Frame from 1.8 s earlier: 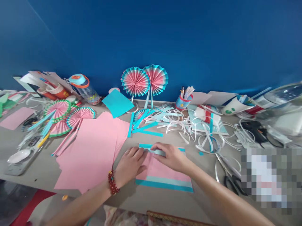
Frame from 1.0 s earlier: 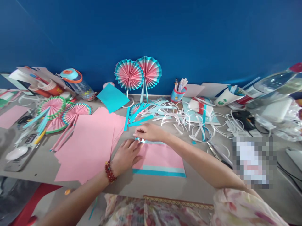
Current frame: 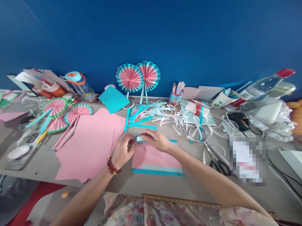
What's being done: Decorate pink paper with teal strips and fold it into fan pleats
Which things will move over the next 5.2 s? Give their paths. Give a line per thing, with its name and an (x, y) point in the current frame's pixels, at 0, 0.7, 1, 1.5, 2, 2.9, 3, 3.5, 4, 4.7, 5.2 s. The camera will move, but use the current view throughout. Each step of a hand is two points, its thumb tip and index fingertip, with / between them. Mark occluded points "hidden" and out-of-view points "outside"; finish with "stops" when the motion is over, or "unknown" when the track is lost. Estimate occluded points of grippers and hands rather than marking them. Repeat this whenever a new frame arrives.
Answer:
pale blue paper strip: (139, 139) (134, 140) (135, 141) (136, 141) (136, 141) (135, 141) (135, 141) (135, 140) (135, 141) (133, 140) (131, 140)
slim lilac craft knife: (216, 153) (216, 153) (216, 153) (216, 153) (216, 153) (216, 153) (216, 153) (216, 153) (216, 153) (223, 156) (227, 157)
left hand: (134, 142)/(135, 142) (136, 139)/(135, 141) (133, 138)/(133, 141) (133, 137)/(134, 139) (133, 137)/(134, 139) (134, 137)/(134, 139) (134, 137)/(134, 138) (133, 137)/(134, 138) (133, 137)/(134, 138) (131, 140)/(133, 136) (130, 139)/(130, 132)
right hand: (142, 136)/(141, 136) (144, 141)/(140, 140) (150, 142)/(142, 142) (150, 143)/(142, 141) (148, 143)/(142, 142) (148, 144)/(142, 143) (147, 145)/(142, 143) (147, 145)/(142, 143) (148, 149)/(141, 143) (218, 153)/(216, 151) (228, 159)/(231, 161)

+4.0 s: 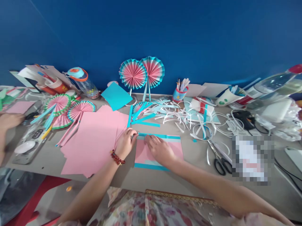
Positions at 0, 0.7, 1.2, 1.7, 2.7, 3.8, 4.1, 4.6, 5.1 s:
slim lilac craft knife: (221, 152) (226, 154) (231, 155) (228, 146) (158, 127) (157, 126) (157, 126) (156, 124) (155, 124)
left hand: (137, 134)/(137, 135) (135, 137)/(136, 133) (133, 135)/(134, 129) (138, 139)/(140, 131) (138, 136)/(141, 134) stops
right hand: (151, 145)/(144, 140) (224, 151)/(221, 149) (232, 157)/(235, 159) (220, 148)/(210, 143) (155, 129)/(152, 128) (156, 126)/(152, 127) (156, 126)/(152, 127) (156, 125)/(150, 128) (156, 124)/(149, 128)

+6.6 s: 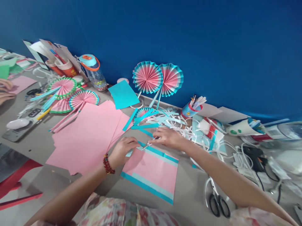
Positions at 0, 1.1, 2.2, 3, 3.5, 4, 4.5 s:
pink paper sheet with teal borders: (151, 171) (149, 171) (152, 167) (154, 166) (152, 163) stops
pale blue paper strip: (130, 153) (124, 141) (142, 184) (139, 180) (137, 176) (132, 177) (131, 177)
slim lilac craft knife: (155, 140) (167, 147) (176, 153) stops
left hand: (133, 149)/(141, 147) (128, 144)/(131, 141) (132, 179)/(132, 182) (127, 176)/(135, 170) (123, 176)/(132, 174) (123, 180)/(130, 167) (121, 179)/(129, 170)
right hand: (155, 141)/(149, 142) (166, 157)/(165, 148) (138, 185)/(138, 178) (147, 183)/(145, 182) (144, 177)/(143, 178) (139, 175)/(138, 176) (139, 175)/(136, 176)

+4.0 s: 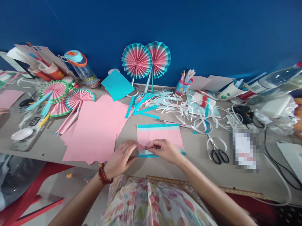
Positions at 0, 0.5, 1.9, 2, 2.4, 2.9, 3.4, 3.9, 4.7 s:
left hand: (137, 157)/(141, 145) (136, 156)/(140, 147) (133, 157)/(140, 155) (133, 157)/(140, 155) (133, 157)/(141, 154) (133, 157)/(141, 155) (136, 159)/(142, 154) (142, 163)/(147, 156) (146, 150)/(147, 151)
right hand: (150, 150)/(149, 151) (150, 150)/(148, 151) (152, 149)/(150, 151) (153, 149)/(150, 150) (153, 149)/(150, 150) (153, 150)/(150, 151) (152, 150)/(150, 151) (151, 149)/(150, 150) (155, 141)/(151, 144)

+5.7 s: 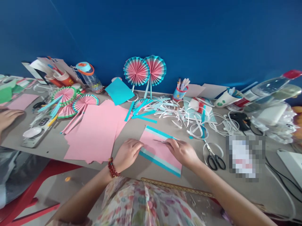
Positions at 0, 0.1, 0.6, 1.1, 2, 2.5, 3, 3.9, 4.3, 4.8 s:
pink paper sheet with teal borders: (160, 151) (160, 155) (161, 161) (160, 160) (161, 159) (161, 159) (161, 159) (160, 159) (161, 157) (158, 158)
pale blue paper strip: (143, 150) (141, 148) (141, 146) (138, 143) (139, 142) (139, 142) (138, 142) (138, 142) (136, 139) (130, 133)
slim lilac craft knife: (168, 144) (169, 148) (168, 151) (159, 143) (159, 142) (159, 142) (159, 142) (160, 143) (163, 136) (176, 127)
left hand: (138, 147)/(145, 146) (140, 145)/(147, 145) (138, 143)/(143, 144) (140, 142)/(141, 141) (140, 141)/(142, 140) (139, 142)/(142, 139) (139, 142)/(141, 140) (139, 142)/(141, 140) (134, 137)/(135, 136) (128, 132)/(128, 131)
right hand: (167, 145)/(165, 143) (169, 151)/(168, 149) (168, 152)/(164, 149) (160, 144)/(156, 144) (155, 143)/(152, 143) (154, 143)/(151, 144) (154, 144)/(151, 144) (155, 144)/(151, 145) (162, 137)/(159, 136) (146, 160)/(142, 146)

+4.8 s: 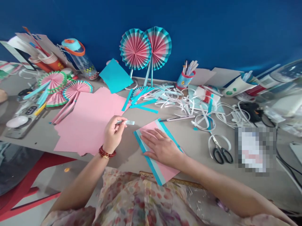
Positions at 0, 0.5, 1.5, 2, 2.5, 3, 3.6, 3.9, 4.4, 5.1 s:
pink paper sheet with teal borders: (159, 151) (161, 152) (159, 156) (157, 144) (159, 130) (158, 119) (147, 134) (148, 133) (150, 133) (151, 133)
left hand: (126, 121)/(126, 121) (123, 120)/(123, 119) (155, 153)/(168, 138) (142, 154)/(154, 132) unknown
right hand: (145, 152)/(141, 137) (139, 156)/(139, 139) (159, 187)/(148, 171) (186, 152)/(176, 147) (192, 129)/(185, 127) (184, 146)/(173, 138) (166, 159)/(163, 159) (164, 159)/(158, 155) (163, 157)/(160, 157) (162, 160)/(160, 160)

